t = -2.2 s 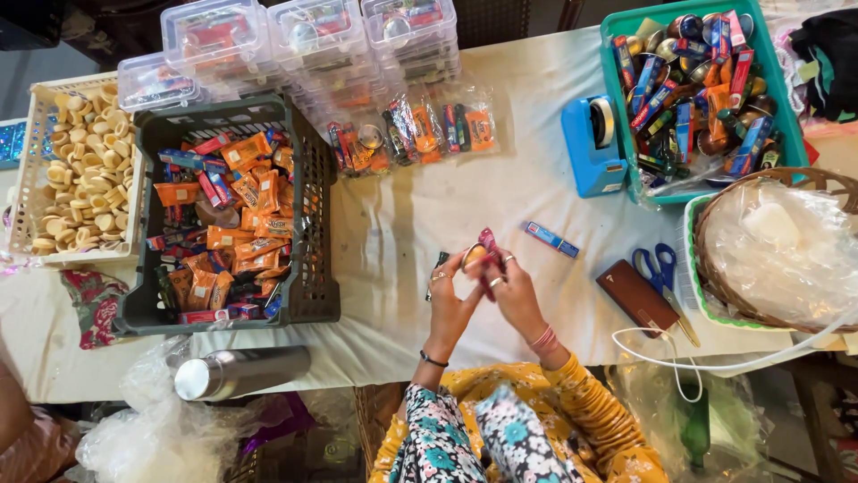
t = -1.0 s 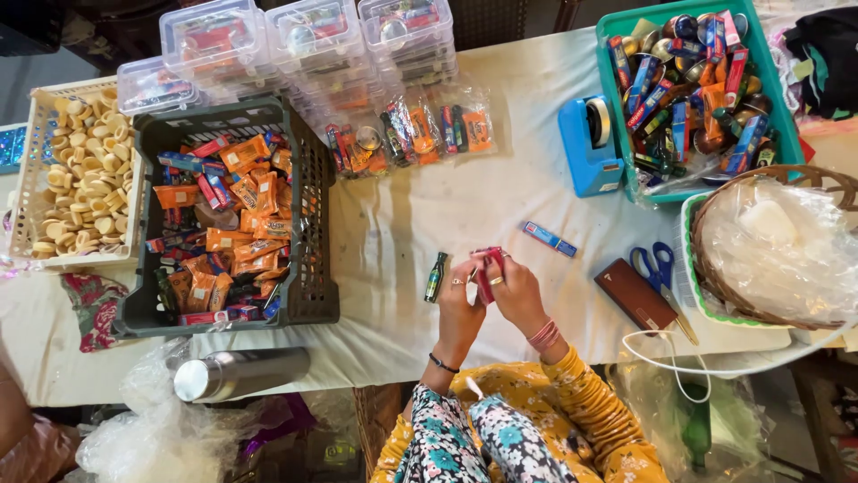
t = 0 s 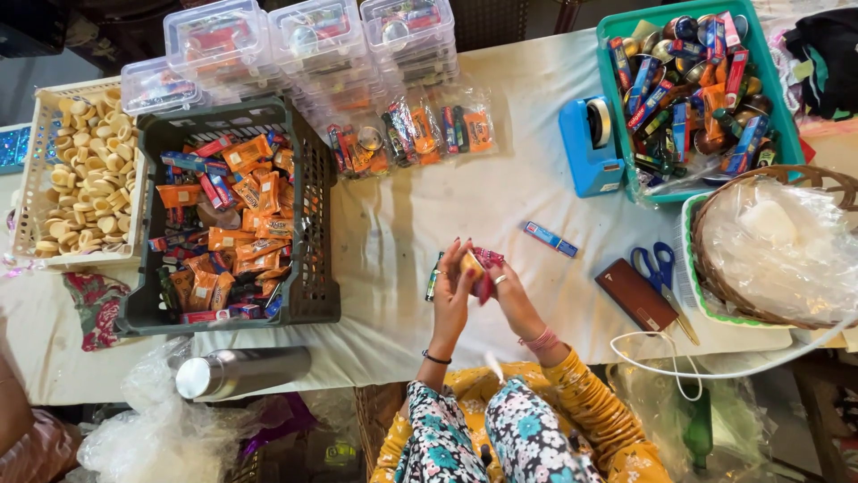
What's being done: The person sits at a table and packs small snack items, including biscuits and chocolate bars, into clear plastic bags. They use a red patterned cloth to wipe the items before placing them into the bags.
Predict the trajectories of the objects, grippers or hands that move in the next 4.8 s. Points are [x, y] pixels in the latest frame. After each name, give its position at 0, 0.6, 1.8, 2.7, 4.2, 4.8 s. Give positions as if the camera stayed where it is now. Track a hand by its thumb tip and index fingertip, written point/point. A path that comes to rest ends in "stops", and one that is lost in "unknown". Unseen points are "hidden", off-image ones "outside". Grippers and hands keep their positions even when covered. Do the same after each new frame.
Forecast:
red patterned cloth: [487, 270] [474, 283] [480, 279] [461, 288] [478, 264] [482, 259]
small round gold foil-lidded cup: [471, 264] [465, 266] [473, 273] [455, 260] [525, 251] [525, 251]
small dark green bottle-shaped item: [434, 276] [434, 276] [434, 276] [434, 276] [472, 280] [485, 258]
left hand: [468, 269]/[458, 241] [449, 266]/[478, 261] [460, 258]/[480, 258] [435, 255]/[459, 244] [485, 294]/[477, 288] [476, 277]/[483, 290]
right hand: [493, 265]/[474, 258] [475, 272]/[471, 263] [489, 260]/[473, 283] [475, 267]/[457, 269] [481, 258]/[463, 254] [493, 249]/[474, 249]

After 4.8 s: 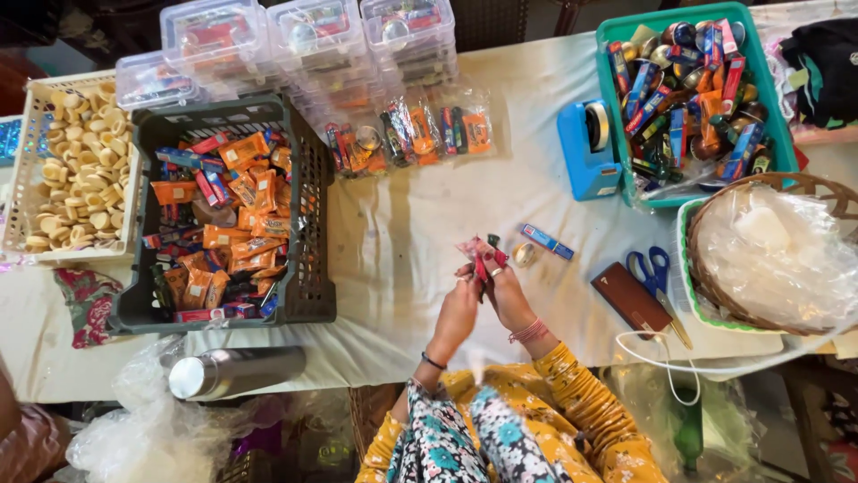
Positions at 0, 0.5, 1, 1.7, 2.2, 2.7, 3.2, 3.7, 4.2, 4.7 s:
red patterned cloth: [481, 260] [526, 258] [492, 261] [487, 268] [504, 268] [477, 270] [488, 275] [484, 264] [487, 281] [546, 291]
small dark green bottle-shaped item: [485, 259] [507, 281] [496, 248] [490, 260] [495, 264] [488, 246] [458, 271] [479, 250] [457, 237] [448, 253]
left hand: [475, 278]/[481, 292] [501, 305]/[490, 310] [489, 276]/[489, 294] [493, 294]/[486, 307] [499, 296]/[493, 306] [471, 276]/[473, 292] [445, 277]/[439, 258] [484, 285]/[487, 294] [454, 257]/[466, 270] [458, 271]/[456, 283]
right hand: [493, 251]/[474, 250] [528, 244]/[526, 256] [501, 255]/[484, 249] [492, 256]/[477, 255] [506, 246]/[480, 251] [482, 262]/[462, 254] [482, 275]/[471, 270] [496, 255]/[476, 254] [494, 286]/[491, 279] [541, 265]/[564, 234]

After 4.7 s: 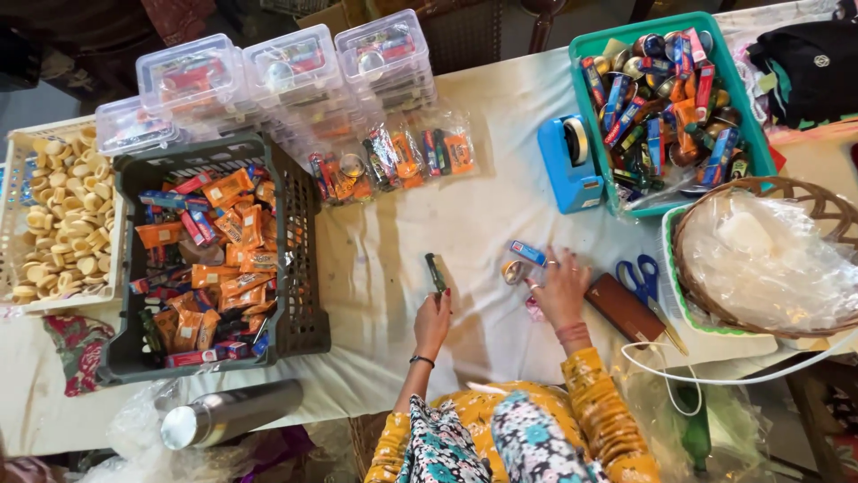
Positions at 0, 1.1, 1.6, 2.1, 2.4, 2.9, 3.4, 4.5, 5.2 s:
red patterned cloth: [535, 307] [551, 299] stops
small blue and red box: [531, 255] [485, 264] stops
small clear plastic bag: hidden hidden hidden hidden hidden hidden hidden [804, 242] outside
left hand: [447, 292]/[446, 303] [454, 353]/[451, 324] [461, 348]/[458, 320] [570, 274]/[564, 253] [763, 270]/[777, 234] [762, 264]/[769, 247] [762, 261]/[769, 246] [746, 269]/[790, 230] [773, 287]/[793, 247]
right hand: [529, 280]/[549, 249] [509, 337]/[513, 312] [530, 355]/[530, 339] [826, 383]/[821, 376] [846, 266]/[844, 245] [792, 261]/[776, 249] [775, 214]/[778, 213] [810, 234]/[810, 232] outside

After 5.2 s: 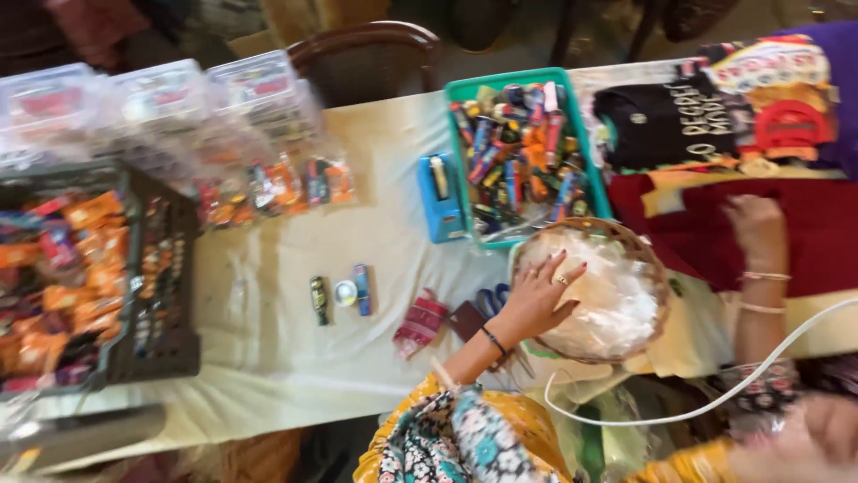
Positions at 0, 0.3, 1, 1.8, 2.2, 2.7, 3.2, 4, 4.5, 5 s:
small clear plastic bag: [767, 432] [508, 382] [325, 392] [281, 322] [284, 340] [276, 334] [288, 319] [290, 357] [269, 348] [279, 341]
left hand: [575, 305]/[584, 268] [507, 360]/[535, 349] [313, 381]/[318, 385] [248, 342]/[259, 349] [252, 343]/[265, 338] [241, 343]/[249, 344] [274, 342]/[293, 339] [255, 342]/[273, 335] [237, 343]/[259, 334] [265, 342]/[279, 336]
right hand: [779, 215]/[778, 208] [509, 407]/[505, 382] [337, 386]/[340, 366] [316, 314]/[311, 310] [312, 322]/[306, 317] [287, 355]/[289, 348] [312, 334]/[312, 331] [331, 337]/[330, 335] [313, 329]/[329, 319] [331, 305]/[336, 293]

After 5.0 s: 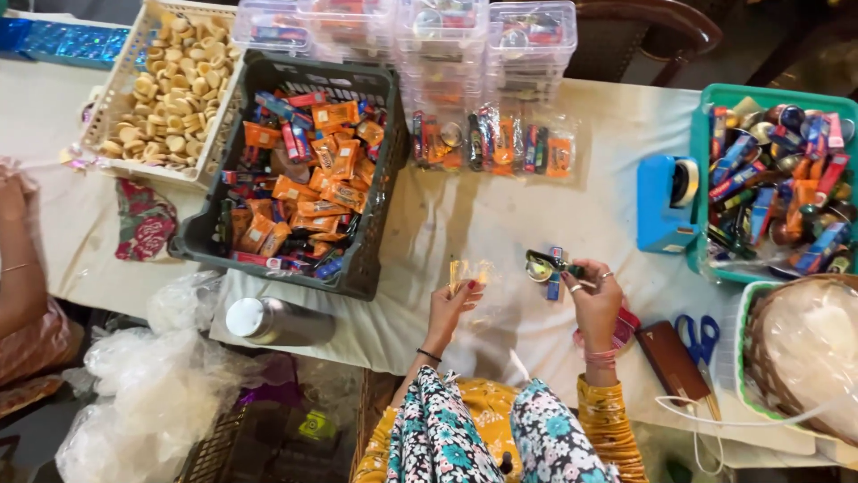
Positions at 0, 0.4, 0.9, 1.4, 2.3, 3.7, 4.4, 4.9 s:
small round gold foil-lidded cup: [539, 270] [539, 270] [539, 270] [539, 270] [539, 270] [539, 270] [521, 273] [524, 295]
small dark green bottle-shaped item: [552, 263] [526, 271] [501, 301] [492, 307] [463, 298] stops
small clear plastic bag: [480, 287] [483, 301] [490, 312] [492, 312] [485, 289] [472, 284] stops
left hand: [469, 283]/[478, 282] [478, 289]/[489, 288] [502, 315]/[512, 312] [502, 312]/[512, 314] [474, 290]/[479, 287] [468, 285]/[473, 280] stops
right hand: [564, 275]/[575, 265] [542, 279]/[549, 265] [517, 294]/[518, 275] [507, 298]/[513, 295] [525, 291]/[532, 266] [541, 290]/[563, 260] [513, 288]/[507, 274] [521, 299]/[530, 279]

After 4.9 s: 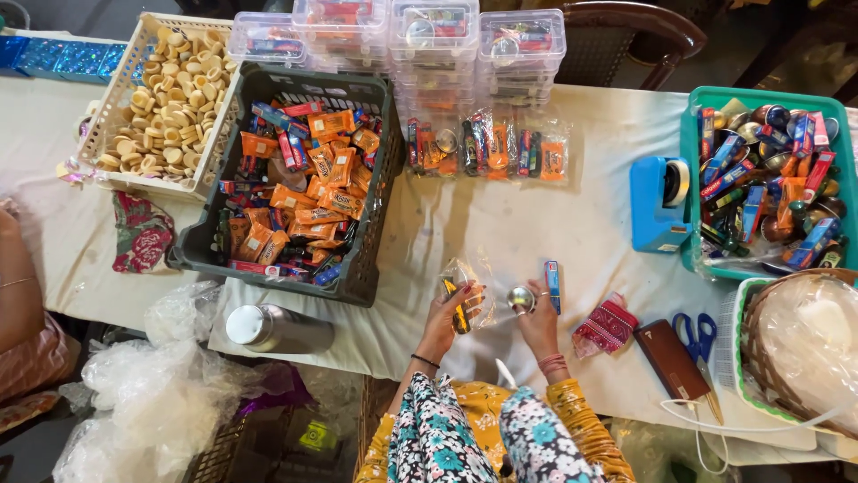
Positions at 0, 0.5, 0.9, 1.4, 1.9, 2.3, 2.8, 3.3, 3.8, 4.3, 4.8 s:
small round gold foil-lidded cup: [520, 299] [538, 281] [518, 305] [518, 305] [518, 305] [518, 305] [518, 305] [517, 308] [516, 310] [515, 312] [537, 268]
small dark green bottle-shaped item: [456, 306] [456, 303] [453, 305] [455, 307] [458, 312] [469, 307] [475, 313] [477, 317] [470, 321] [464, 299] [477, 300]
small blue and red box: [552, 286] [552, 286] [554, 280] [555, 281] [554, 277] [552, 270] [518, 287] [514, 294] [488, 315] [478, 300] [490, 308]
small clear plastic bag: [471, 293] [470, 287] [467, 291] [470, 295] [477, 300] [487, 302] [493, 315] [492, 318] [488, 314] [487, 296] [488, 300]
left hand: [466, 290]/[472, 284] [469, 293]/[475, 288] [465, 294]/[468, 283] [460, 292]/[469, 287] [472, 298]/[479, 296] [486, 311]/[490, 310] [491, 323]/[499, 318] [494, 321]/[499, 316] [488, 313]/[494, 310] [482, 289]/[486, 280] [498, 300]/[500, 292]
right hand: [517, 304]/[525, 283] [534, 288]/[546, 270] [528, 299]/[541, 285] [563, 297]/[554, 284] [554, 288]/[559, 275] [540, 284]/[584, 246] [522, 288]/[534, 257] [520, 290]/[529, 263] [506, 294]/[505, 277] [515, 314]/[517, 297] [542, 278]/[554, 249]

